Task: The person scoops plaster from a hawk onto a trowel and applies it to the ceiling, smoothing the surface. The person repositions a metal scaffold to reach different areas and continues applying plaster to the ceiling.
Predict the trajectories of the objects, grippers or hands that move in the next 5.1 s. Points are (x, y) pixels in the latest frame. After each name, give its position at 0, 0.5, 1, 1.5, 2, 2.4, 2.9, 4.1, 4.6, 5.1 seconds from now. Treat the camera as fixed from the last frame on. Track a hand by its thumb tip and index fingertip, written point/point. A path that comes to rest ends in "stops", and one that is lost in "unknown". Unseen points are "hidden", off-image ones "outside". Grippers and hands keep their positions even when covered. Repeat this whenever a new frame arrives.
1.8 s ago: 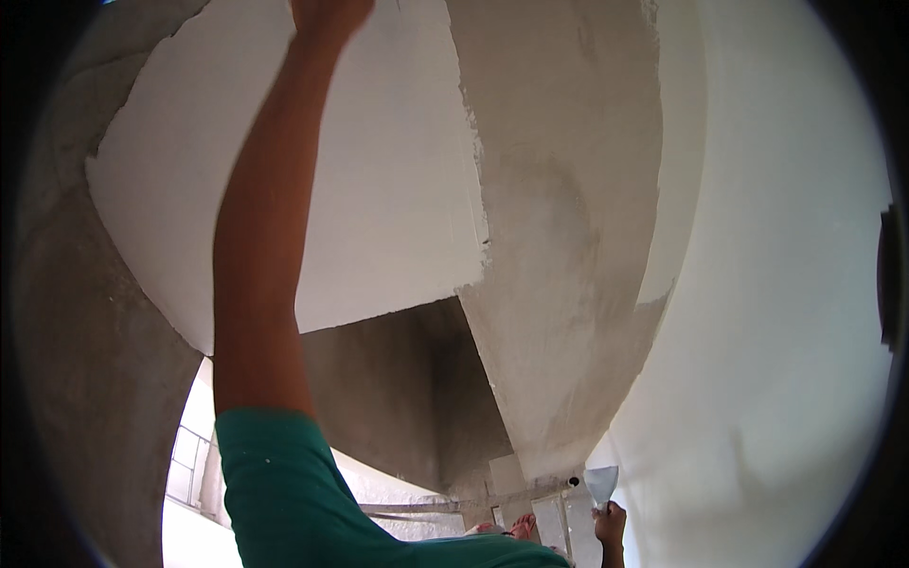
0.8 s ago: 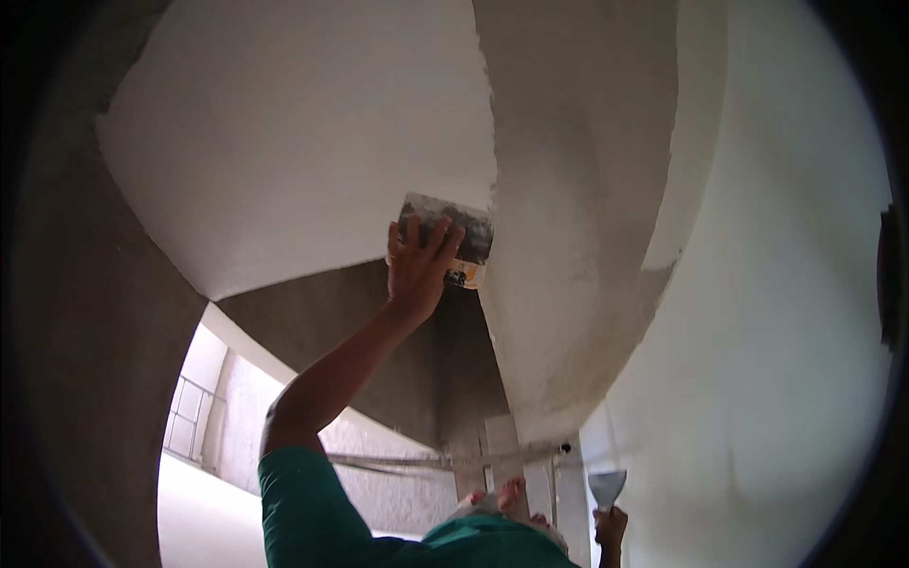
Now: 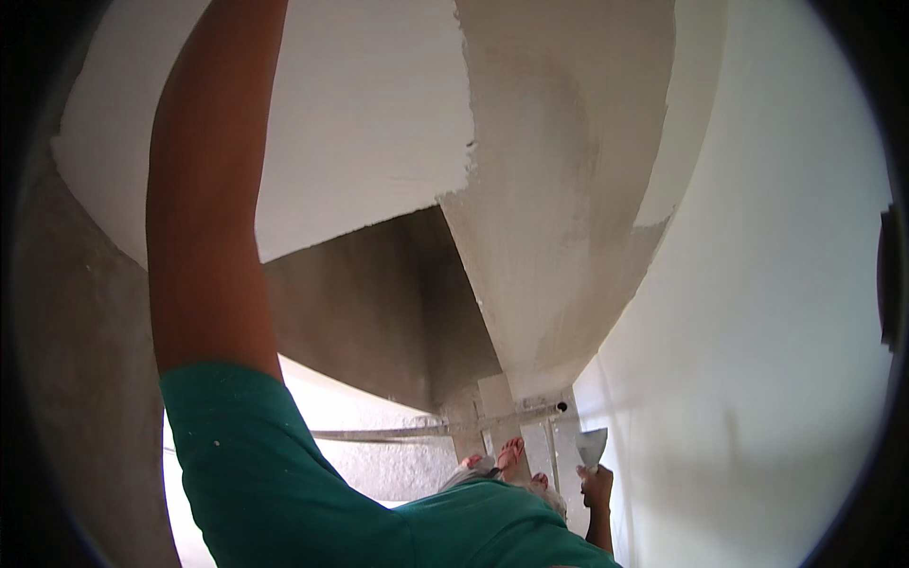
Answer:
wide plaster scraper with yellow-black grip: (426, 207) (431, 209) outside (315, 3) (340, 99) (362, 167) (332, 68) hidden (393, 35) (402, 77)
narrow metal putty knife: (592, 449) (602, 450) (587, 433) (589, 430) (590, 430) (599, 440) (592, 437) (581, 428) stops
left hand: outside (427, 223)/(446, 195) (285, 10)/outside (295, 21)/outside outside (362, 189)/(371, 147) (321, 101)/(335, 46) unknown
right hand: (578, 469)/(583, 476) (591, 472)/(595, 479) (584, 452)/(582, 458) (583, 449)/(580, 454) (579, 452)/(585, 459) (590, 461)/(596, 468) (587, 457)/(589, 462) (572, 451)/(576, 456) (577, 453)/(581, 459) (569, 454)/(573, 460)

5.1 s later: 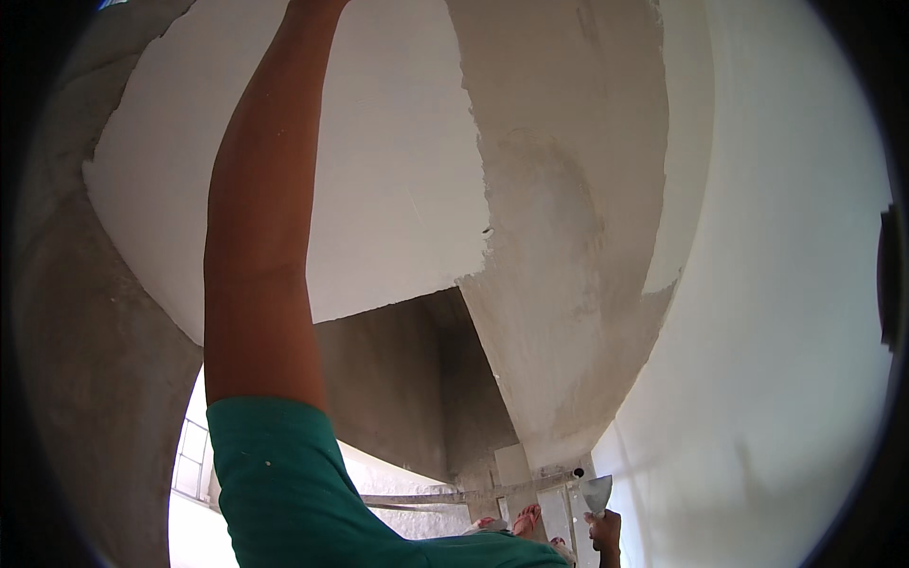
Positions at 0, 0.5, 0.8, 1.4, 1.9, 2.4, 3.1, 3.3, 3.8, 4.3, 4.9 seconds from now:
wide plaster scraper with yellow-black grip: (423, 167) (431, 203) (313, 33) (339, 88) (370, 179) (393, 206) (421, 239) (424, 278) (437, 248) (450, 220) (299, 88)
left hand: outside (427, 213)/(450, 184) (296, 60)/(321, 6) (311, 100)/(329, 49) (355, 209)/(377, 157) outside (415, 257)/(434, 221) (412, 292)/(439, 253) outside (444, 236)/(466, 205) (291, 122)/(302, 70)
right hand: (586, 516)/(590, 522) (596, 516)/(601, 522) (602, 512)/(600, 520) (593, 518)/(598, 524) (605, 515)/(600, 521) (591, 513)/(592, 519) (597, 523)/(602, 529) (598, 527)/(603, 531) (588, 527)/(592, 532) (597, 529)/(603, 535) (600, 517)/(594, 522)

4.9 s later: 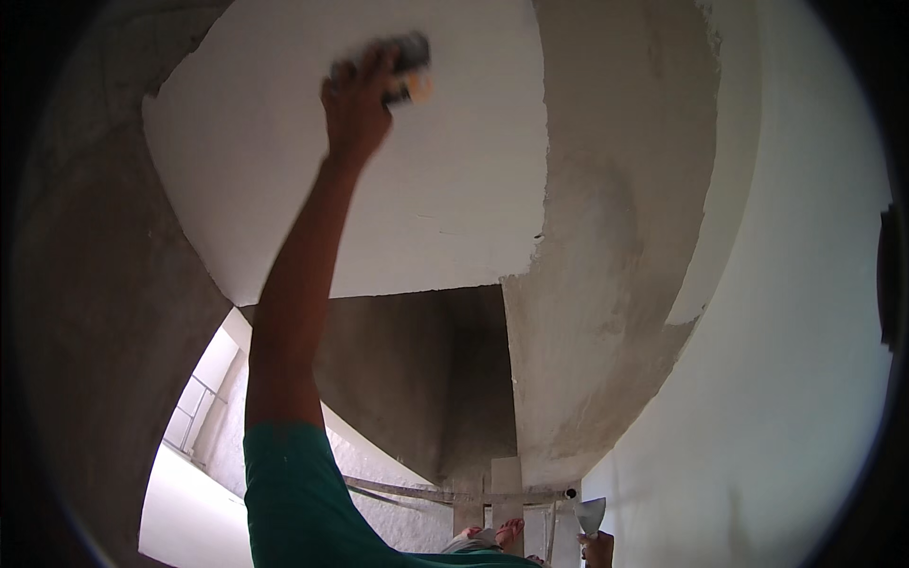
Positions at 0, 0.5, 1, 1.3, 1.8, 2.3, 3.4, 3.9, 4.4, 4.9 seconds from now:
wide plaster scraper with yellow-black grip: (388, 71) (405, 137) (422, 199) (457, 313) (488, 434) (510, 423) hidden (419, 134) (471, 323) (343, 95)
narrow metal putty knife: (591, 517) (585, 513) (593, 528) (601, 539) (562, 461) (581, 435) (598, 495) (598, 505) (612, 513) (604, 505)
left hand: (374, 101)/(395, 55) (337, 0)/outside (416, 225)/(434, 178) (453, 333)/(466, 300) (487, 464)/(482, 437) (484, 434)/(511, 406) (314, 26)/outside (397, 152)/(405, 107) (462, 338)/(478, 306) (326, 109)/(330, 65)
right hand: (586, 535)/(580, 540) (573, 533)/(576, 538) (582, 547)/(586, 553) (591, 556)/(594, 561) (560, 487)/(568, 482) (576, 465)/(584, 450) (586, 515)/(590, 523) (586, 527)/(590, 533) (600, 534)/(604, 539) (591, 528)/(596, 535)

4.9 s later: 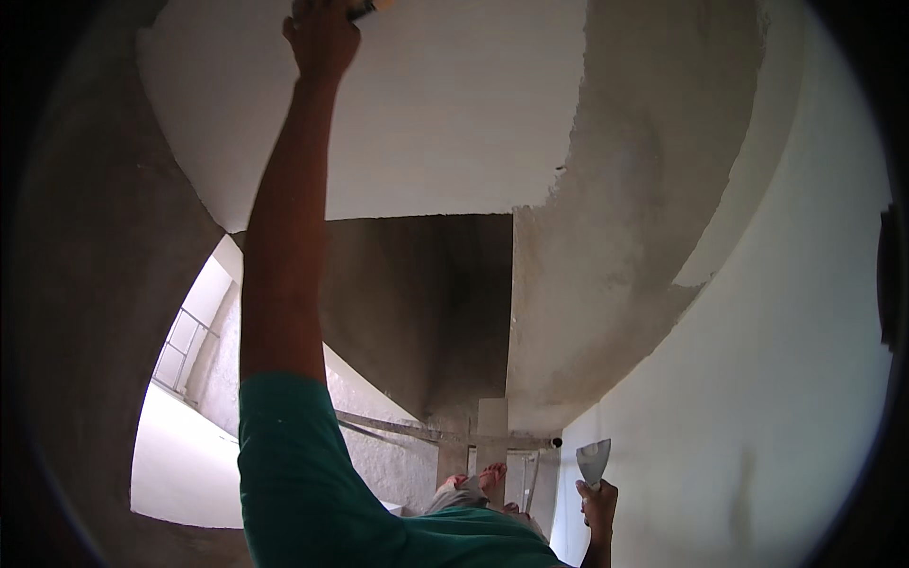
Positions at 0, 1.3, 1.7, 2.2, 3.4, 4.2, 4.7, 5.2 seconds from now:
wide plaster scraper with yellow-black grip: (358, 6) hidden (389, 488) (340, 553) (357, 567) outside outside outside
narrow metal putty knife: (594, 463) (583, 470) (544, 477) (484, 486) (422, 438) (392, 502) (400, 559) outside
left hand: (337, 20)/outside (374, 512)/(371, 509) (384, 502)/(384, 500) (339, 559)/(339, 558) (358, 567)/outside outside outside outside
right hand: (579, 485)/(583, 493) (572, 492)/(579, 497) (537, 497)/(544, 500) (483, 507)/(493, 504) (437, 462)/(442, 452) (419, 494)/(419, 488) (423, 544)/(424, 537) outside

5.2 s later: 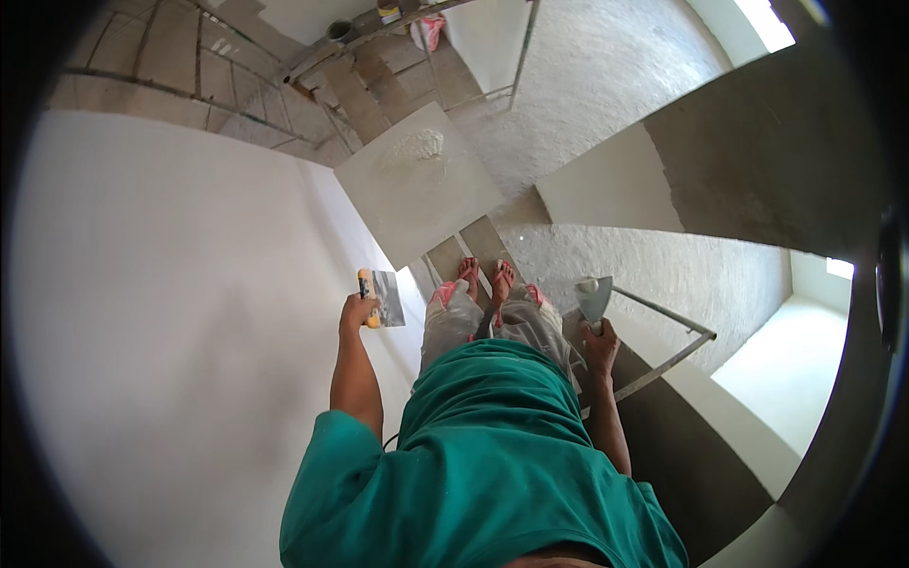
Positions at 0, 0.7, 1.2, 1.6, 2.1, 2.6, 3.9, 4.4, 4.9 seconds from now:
wide plaster scraper with yellow-black grip: (379, 298) (399, 278) (414, 228) (412, 225) (412, 225) (412, 225) (412, 225) hidden hidden
narrow metal putty knife: (594, 301) (495, 231) (459, 202) (465, 193) (465, 193) (465, 193) (465, 193) (465, 193) hidden
left hand: (377, 304)/(374, 303) (401, 293)/(398, 292) (411, 238)/(409, 240) (401, 241)/(398, 242) (450, 439)/(449, 435) (394, 414)/(399, 404) (370, 319)/(381, 312) (392, 247)/(403, 249) (486, 216)/(489, 216)
right hand: (584, 328)/(592, 328) (505, 254)/(511, 248) (469, 222)/(473, 217) (474, 215)/(479, 206) (590, 379)/(592, 381) (538, 417)/(539, 411) (504, 471)/(503, 447) (430, 450)/(428, 429) (381, 426)/(377, 414)

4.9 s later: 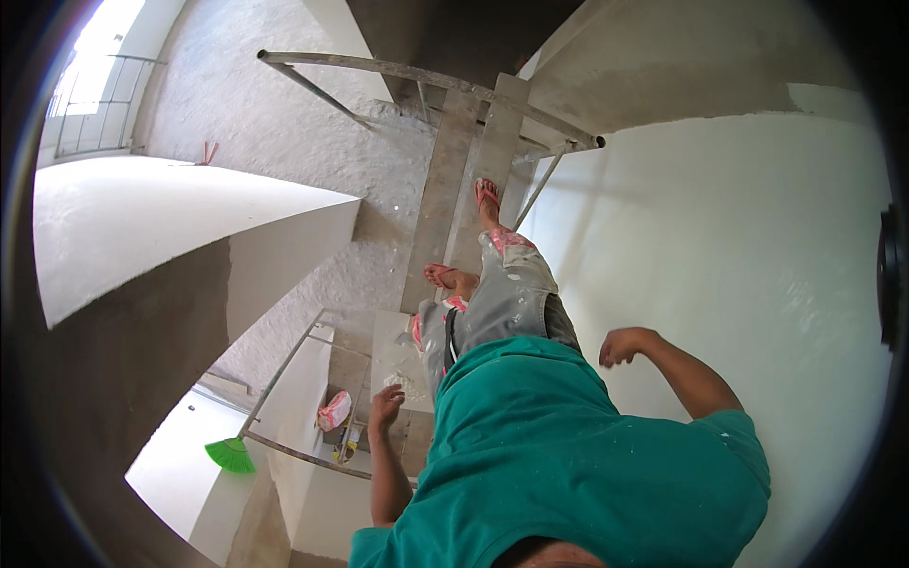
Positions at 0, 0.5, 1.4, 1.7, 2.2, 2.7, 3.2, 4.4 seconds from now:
left hand: (401, 398)/(400, 386) (414, 208)/(408, 213) (403, 74)/(389, 81) (404, 79)/(390, 83) (403, 82)/(386, 87) (388, 74)/(372, 79) (373, 78)/(356, 83) (366, 77)/(351, 81)
right hand: (610, 363)/(603, 362) (583, 177)/(587, 172) (537, 120)/(542, 127) stops

